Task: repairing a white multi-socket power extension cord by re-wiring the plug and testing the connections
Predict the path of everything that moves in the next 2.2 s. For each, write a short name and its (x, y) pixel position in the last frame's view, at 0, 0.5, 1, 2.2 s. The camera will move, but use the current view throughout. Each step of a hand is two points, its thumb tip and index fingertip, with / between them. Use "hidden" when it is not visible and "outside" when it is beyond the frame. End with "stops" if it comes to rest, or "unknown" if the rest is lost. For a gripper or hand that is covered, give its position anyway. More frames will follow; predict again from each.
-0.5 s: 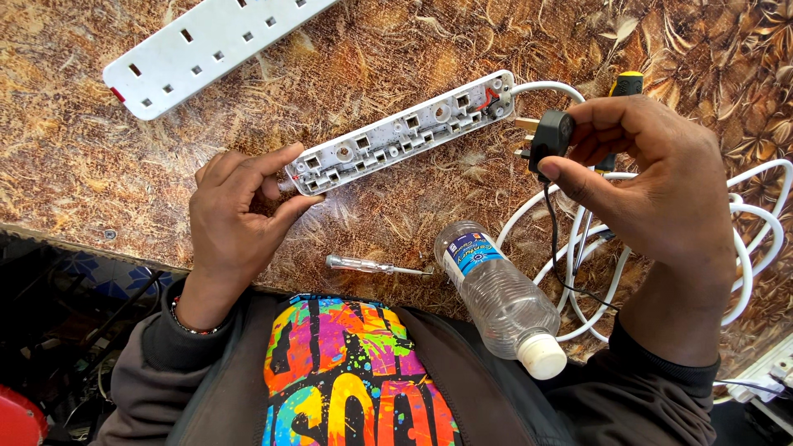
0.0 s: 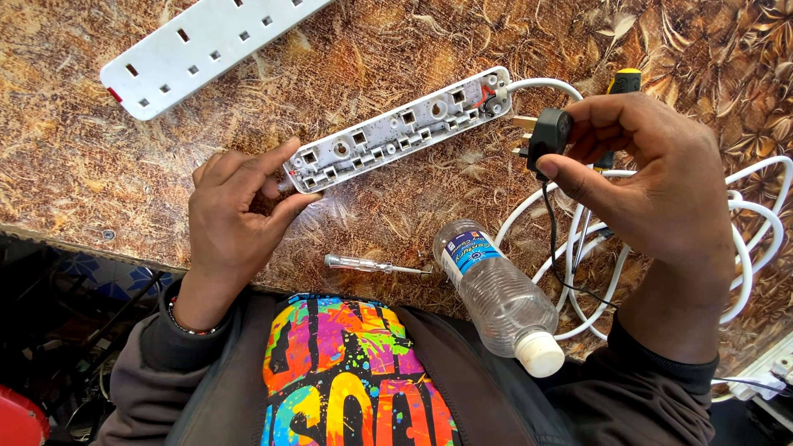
opened white power strip base with cord: (396, 130) (399, 129) (399, 132) (396, 151)
left hand: (313, 200)/(291, 140) (315, 199)/(294, 142) (317, 202)/(294, 148) (325, 238)/(290, 180)

